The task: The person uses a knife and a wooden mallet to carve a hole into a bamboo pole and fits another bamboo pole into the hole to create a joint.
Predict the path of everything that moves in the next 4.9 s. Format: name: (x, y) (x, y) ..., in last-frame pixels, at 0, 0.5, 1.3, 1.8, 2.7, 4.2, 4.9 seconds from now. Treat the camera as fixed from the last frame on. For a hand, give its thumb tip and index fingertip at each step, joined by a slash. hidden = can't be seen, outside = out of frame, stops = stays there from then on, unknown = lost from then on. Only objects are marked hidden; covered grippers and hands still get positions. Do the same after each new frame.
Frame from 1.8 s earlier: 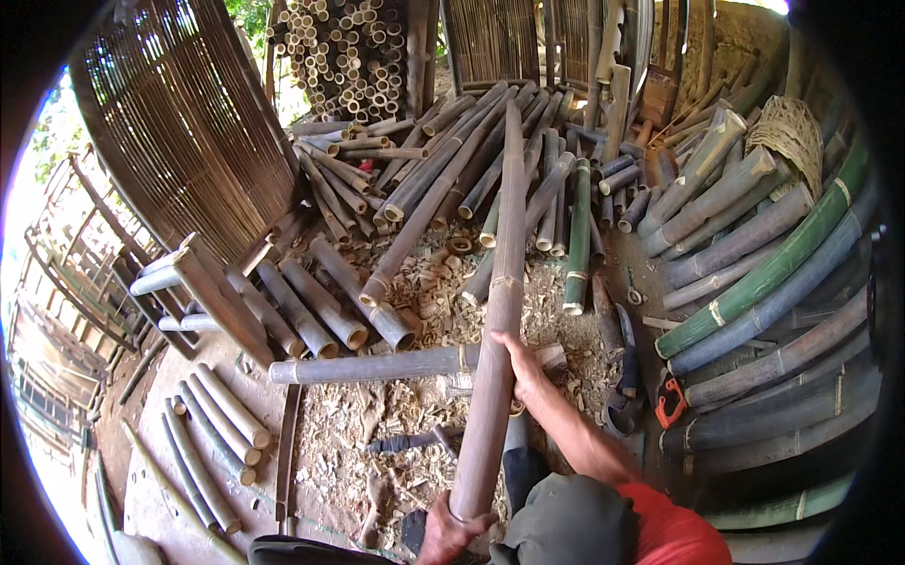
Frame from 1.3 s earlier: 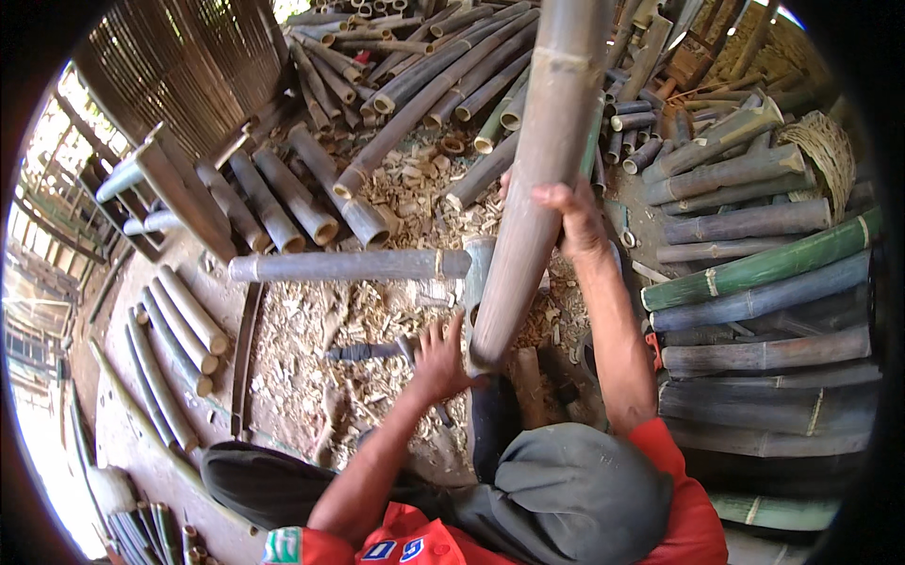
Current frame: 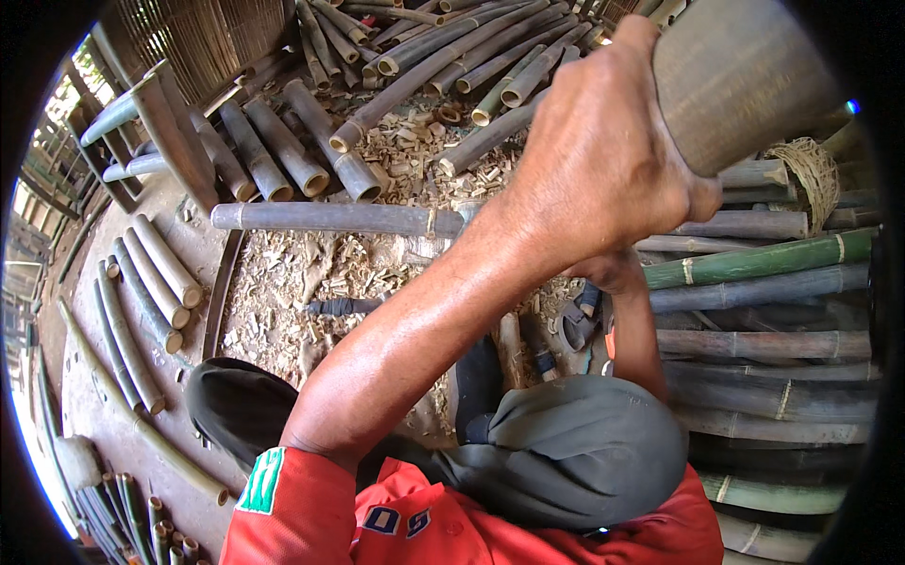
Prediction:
long brown-grey bamboo pole: (735, 92) (740, 87) (585, 253) (620, 118) (465, 136) (355, 147) (355, 147)
curved knife with black wrapped handle: (536, 346) (536, 346) hidden hidden hidden (508, 298) (503, 295)
left hand: (702, 189)/(645, 57) (702, 212)/(655, 60) (442, 273)/(444, 236) (489, 345)/(460, 297) (407, 301)/(367, 284) (529, 335)/(563, 299) (511, 249)/(494, 193)
right hand: (543, 263)/(542, 209) (530, 250)/(546, 195) (559, 324)/(590, 209) (557, 180)/(546, 145) (486, 190)/(480, 205) (525, 337)/(536, 319) (511, 256)/(507, 247)

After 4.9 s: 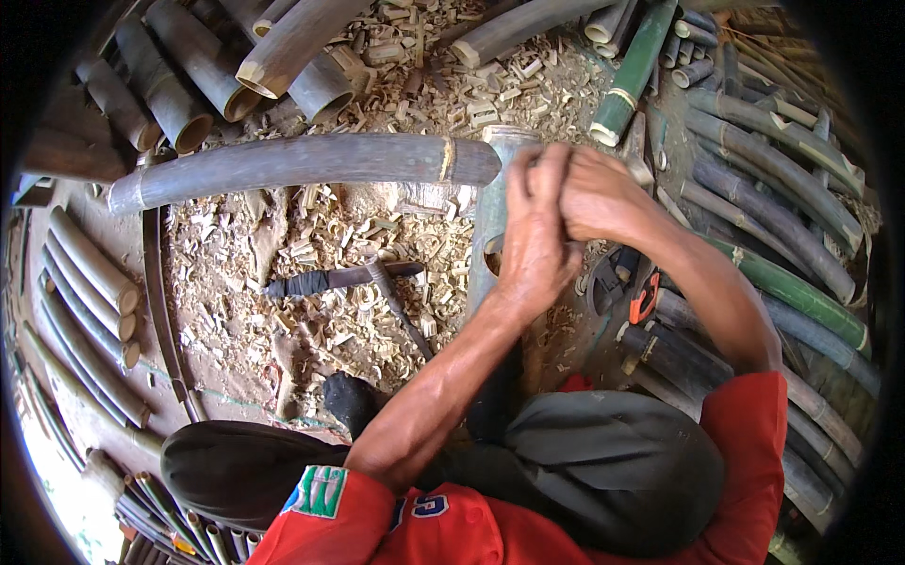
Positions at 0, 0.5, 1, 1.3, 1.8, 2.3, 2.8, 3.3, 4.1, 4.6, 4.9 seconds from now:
curved knife with black wrapped handle: (538, 275) (539, 289) (528, 289) (525, 291) (519, 296) (498, 337) (473, 329) (517, 329) (527, 326) (465, 313) (501, 288)
left hand: (569, 231)/(566, 146) (594, 307)/(618, 228) (585, 317)/(605, 233) (567, 348)/(607, 266) (568, 345)/(601, 267) (477, 399)/(460, 324) (443, 380)/(434, 344) (518, 393)/(482, 368) (548, 382)/(508, 362) (475, 374)/(440, 361) (477, 321)/(458, 314)
right hand: (557, 218)/(551, 201) (581, 299)/(571, 274) (573, 303)/(557, 274) (534, 325)/(535, 284) (542, 333)/(530, 299) (511, 314)/(484, 315) (487, 299)/(461, 314) (513, 294)/(503, 311) (519, 286)/(512, 308) (462, 290)/(461, 292) (508, 258)/(489, 260)

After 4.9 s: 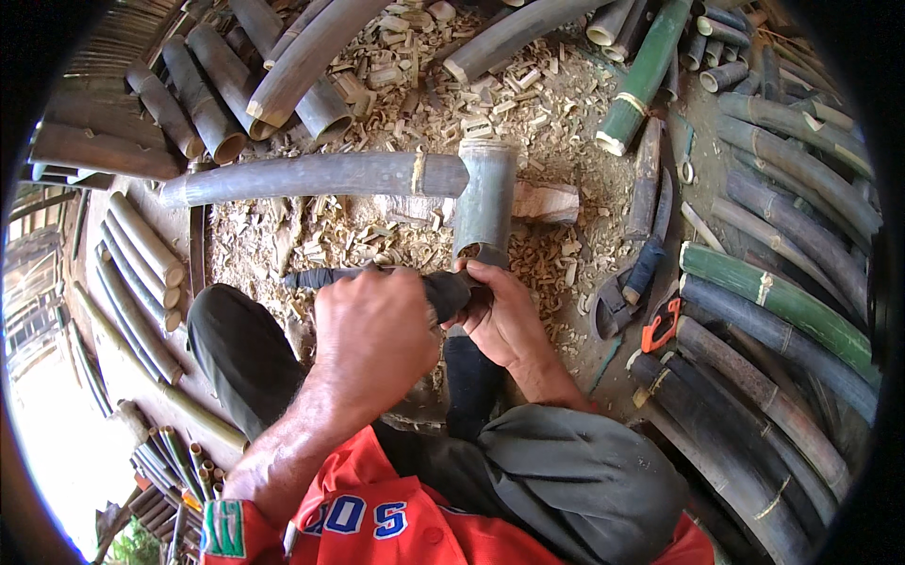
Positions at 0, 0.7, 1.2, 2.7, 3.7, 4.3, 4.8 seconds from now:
curved knife with black wrapped handle: (455, 294) (457, 351) (431, 322) (490, 262) hidden (494, 292) (484, 277)
left hand: (415, 320)/(399, 311) (394, 376)/(391, 358) (394, 358)/(385, 339) (419, 294)/(417, 279) (528, 237)/(504, 158) (521, 355)/(565, 302) (484, 359)/(536, 336)
right hand: (475, 266)/(457, 268) (484, 317)/(460, 318) (462, 299)/(441, 311) (480, 256)/(463, 253) (519, 229)/(515, 209) (522, 342)/(521, 326) (501, 332)/(501, 305)

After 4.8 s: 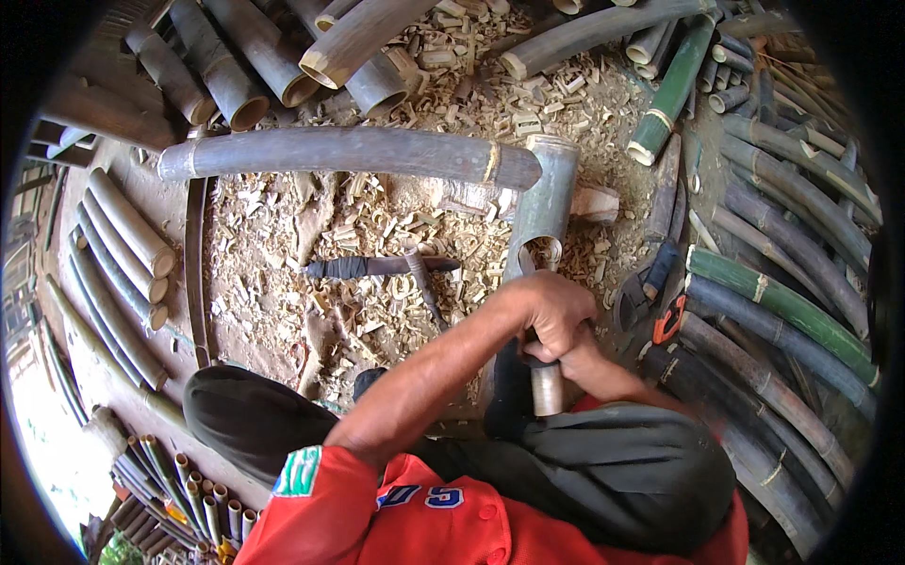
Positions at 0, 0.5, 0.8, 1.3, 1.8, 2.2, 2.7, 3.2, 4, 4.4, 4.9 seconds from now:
curved knife with black wrapped handle: (529, 271) (558, 289) (539, 294) (538, 294) (531, 321) (524, 348) (464, 275) (535, 342) (509, 312) (546, 260) (570, 259)
left hand: (542, 351)/(581, 328) (616, 302)/(630, 213) (591, 335)/(622, 274) (589, 346)/(620, 283) (583, 348)/(605, 292) (499, 400)/(489, 330) (418, 287)/(424, 264) (536, 392)/(509, 365) (506, 374)/(478, 354) (595, 310)/(657, 271) (577, 257)/(552, 169)
right hand: (540, 326)/(537, 299) (609, 292)/(596, 269) (571, 340)/(563, 301) (572, 325)/(560, 297) (551, 330)/(548, 296) (554, 320)/(528, 318) (507, 274)/(481, 276) (542, 313)/(534, 335) (524, 311)/(504, 313) (581, 289)/(588, 262) (563, 234)/(578, 233)

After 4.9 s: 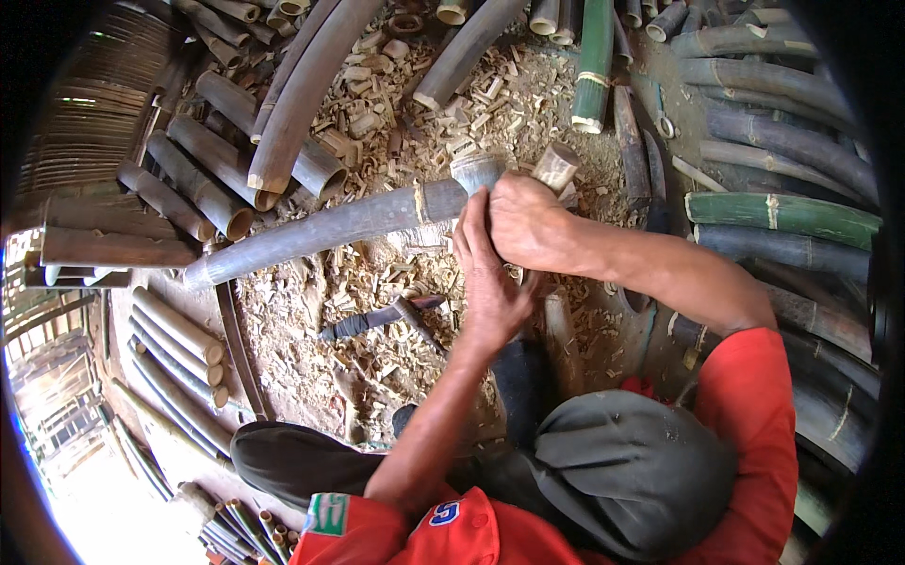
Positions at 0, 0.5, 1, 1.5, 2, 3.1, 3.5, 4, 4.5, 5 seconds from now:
long brown-grey bamboo pole: (318, 64) (357, 2) (399, 10) (441, 149) (593, 36) hidden (690, 271) (696, 393) (691, 404) (680, 267)
curved knife with black wrapped handle: (563, 256) (587, 248) (582, 222) (588, 253) (593, 282) stops
left hand: (529, 261)/(459, 192) (308, 177)/(257, 162) (360, 256)/(331, 247) (453, 469)/(410, 431) (505, 346)/(473, 268) unknown
right hand: (523, 240)/(535, 234) (582, 277)/(604, 251) (573, 230)/(594, 202) (451, 100)/(447, 103) unknown

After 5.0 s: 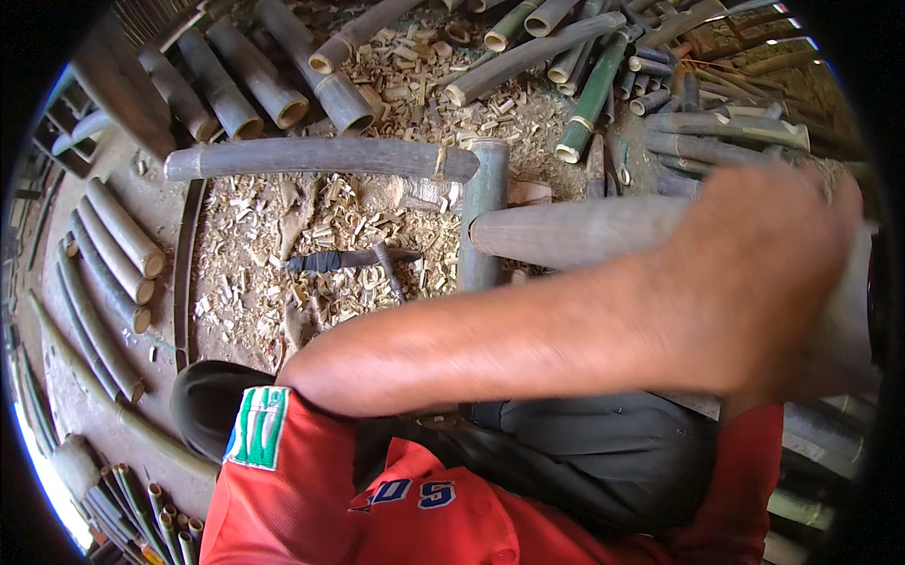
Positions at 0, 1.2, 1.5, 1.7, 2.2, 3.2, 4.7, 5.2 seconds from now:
long brown-grey bamboo pole: (636, 233) outside (693, 62) (772, 116) (705, 275) (503, 88) (381, 51) (381, 51)
curved knife with black wrapped handle: (547, 271) (547, 271) (547, 271) (547, 271) hidden hidden (451, 299) (480, 313)
left hand: (792, 314)/(810, 231) (771, 303)/(782, 165) (783, 312)/(779, 187) (772, 337)/(810, 153) (468, 259)/(467, 173) (429, 408)/(376, 372) (426, 323)/(419, 292) (478, 358)/(447, 332)
right hand: (814, 327)/(804, 266) (690, 89)/(643, 48) (849, 188)/(809, 112) unknown

